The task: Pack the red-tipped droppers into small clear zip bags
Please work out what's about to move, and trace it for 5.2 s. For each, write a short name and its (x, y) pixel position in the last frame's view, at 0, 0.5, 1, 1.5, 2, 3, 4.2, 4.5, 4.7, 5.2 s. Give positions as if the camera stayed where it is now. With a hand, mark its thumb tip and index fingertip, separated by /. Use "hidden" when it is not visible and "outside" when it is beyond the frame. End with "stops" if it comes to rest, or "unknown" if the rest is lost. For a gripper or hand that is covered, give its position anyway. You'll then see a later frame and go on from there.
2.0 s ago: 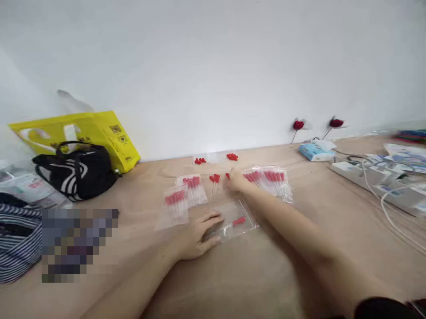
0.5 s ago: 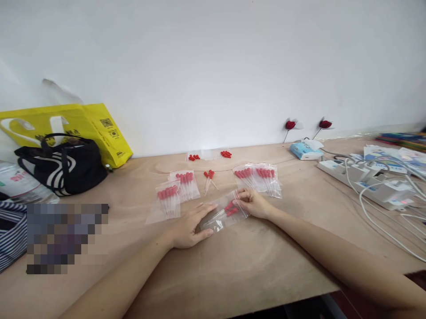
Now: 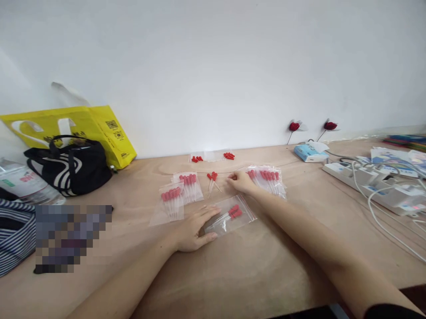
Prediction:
red-tipped dropper: (214, 181) (216, 182) (261, 188) (247, 194) (231, 209) hidden hidden hidden hidden hidden
red-tipped dropper: (211, 182) (211, 182) (211, 182) (211, 182) (211, 182) hidden (250, 189) (239, 198) (231, 205) hidden
right hand: (227, 181)/(229, 182) (218, 173)/(220, 177) (269, 172)/(267, 177) (253, 182)/(254, 186) (237, 199)/(237, 200) unknown

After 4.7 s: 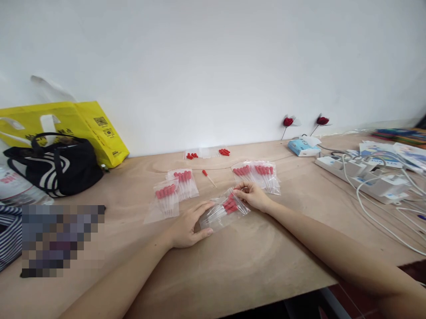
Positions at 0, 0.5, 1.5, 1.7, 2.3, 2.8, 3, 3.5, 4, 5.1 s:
red-tipped dropper: (209, 178) (209, 178) (206, 175) (222, 163) (251, 185) (246, 191) (241, 196) (235, 201) (231, 203) hidden
right hand: (232, 192)/(235, 192) (229, 193)/(228, 194) (204, 180)/(205, 175) (220, 166)/(224, 155) (248, 184)/(254, 171) (249, 185)/(250, 184) (244, 191)/(245, 190) (240, 198)/(237, 193) (236, 208)/(232, 197) (236, 196)/(237, 199)

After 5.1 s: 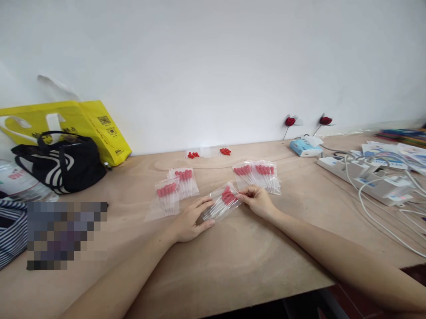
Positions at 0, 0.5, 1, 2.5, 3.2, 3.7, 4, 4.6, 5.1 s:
clear zip bag of droppers: (222, 202) (222, 202) (223, 203) (223, 189) (217, 183) (217, 184) (216, 183) stops
left hand: (213, 221)/(216, 203) (212, 222)/(217, 204) (212, 223)/(217, 204) (221, 206)/(223, 204) (208, 196)/(212, 195) (210, 202)/(212, 197) (208, 198)/(211, 197) (208, 194)/(209, 195) (208, 194)/(209, 195)
right hand: (236, 196)/(237, 198) (237, 195)/(241, 197) (239, 201)/(239, 188) (240, 196)/(234, 194) (231, 193)/(229, 192) (236, 195)/(227, 193) (232, 191)/(232, 193) (233, 189)/(236, 192) (212, 194)/(215, 195)

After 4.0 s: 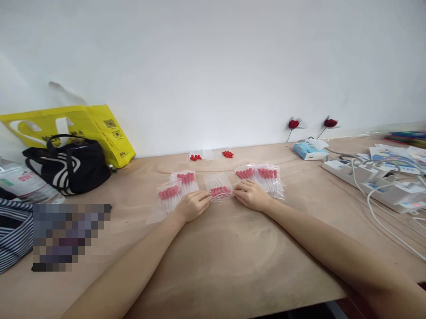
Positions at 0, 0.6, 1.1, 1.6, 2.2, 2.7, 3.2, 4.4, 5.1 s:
clear zip bag of droppers: (218, 186) (219, 185) (216, 184) (216, 185) (215, 184) (217, 185) (217, 184) hidden (215, 176)
clear zip bag of droppers: (166, 200) (166, 200) (166, 200) (166, 200) (166, 200) (166, 200) (166, 200) (205, 186) (223, 198)
left hand: (210, 201)/(213, 200) (209, 197)/(211, 198) (210, 198)/(211, 198) (209, 198)/(212, 198) (209, 197)/(214, 196) (204, 196)/(208, 197) (211, 196)/(213, 191) (193, 176)/(189, 177) (218, 211)/(222, 211)
right hand: (234, 194)/(235, 197) (236, 192)/(239, 195) (214, 197)/(217, 199) (224, 194)/(227, 197) (215, 197)/(217, 200) (241, 191)/(242, 194) (225, 195)/(221, 194) (206, 205)/(206, 193) (241, 211)/(237, 210)

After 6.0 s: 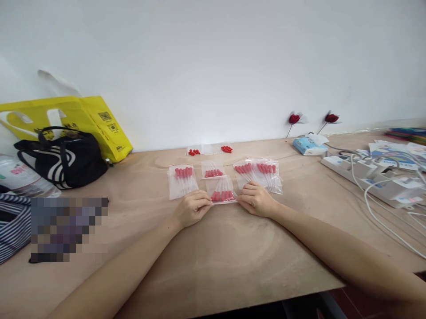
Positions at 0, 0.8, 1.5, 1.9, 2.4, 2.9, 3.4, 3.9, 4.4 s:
clear zip bag of droppers: (220, 191) (219, 191) (221, 192) (238, 185) (217, 165) (219, 169) stops
clear zip bag of droppers: (184, 181) (184, 181) (184, 181) (186, 181) (183, 182) (183, 176) (224, 185) (216, 200) (215, 198)
left hand: (212, 204)/(213, 208) (221, 203)/(222, 204) (217, 209)/(213, 211) (179, 178)/(173, 172) (176, 169)/(173, 172) (173, 159)/(170, 162) (215, 191)/(216, 185) (213, 226)/(219, 200) (217, 221)/(221, 203)
right hand: (238, 200)/(240, 204) (232, 201)/(230, 204) (235, 205)/(230, 201) (256, 186)/(255, 188) (229, 164)/(228, 167) (227, 180)/(227, 178) (229, 187)/(224, 184) (233, 224)/(224, 203) (227, 209)/(220, 209)

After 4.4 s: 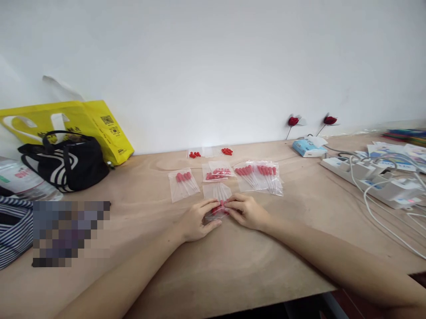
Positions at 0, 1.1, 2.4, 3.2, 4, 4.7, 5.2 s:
left hand: (220, 223)/(223, 205) (218, 220)/(223, 207) (216, 215)/(216, 218) (207, 217)/(210, 215) (206, 210)/(208, 209) (217, 208)/(221, 207) (218, 208)/(222, 207)
right hand: (229, 211)/(222, 211) (233, 184)/(227, 176) (229, 209)/(228, 212) (234, 208)/(231, 208) (230, 206)/(231, 207) (227, 205)/(227, 208) (226, 205)/(227, 207)

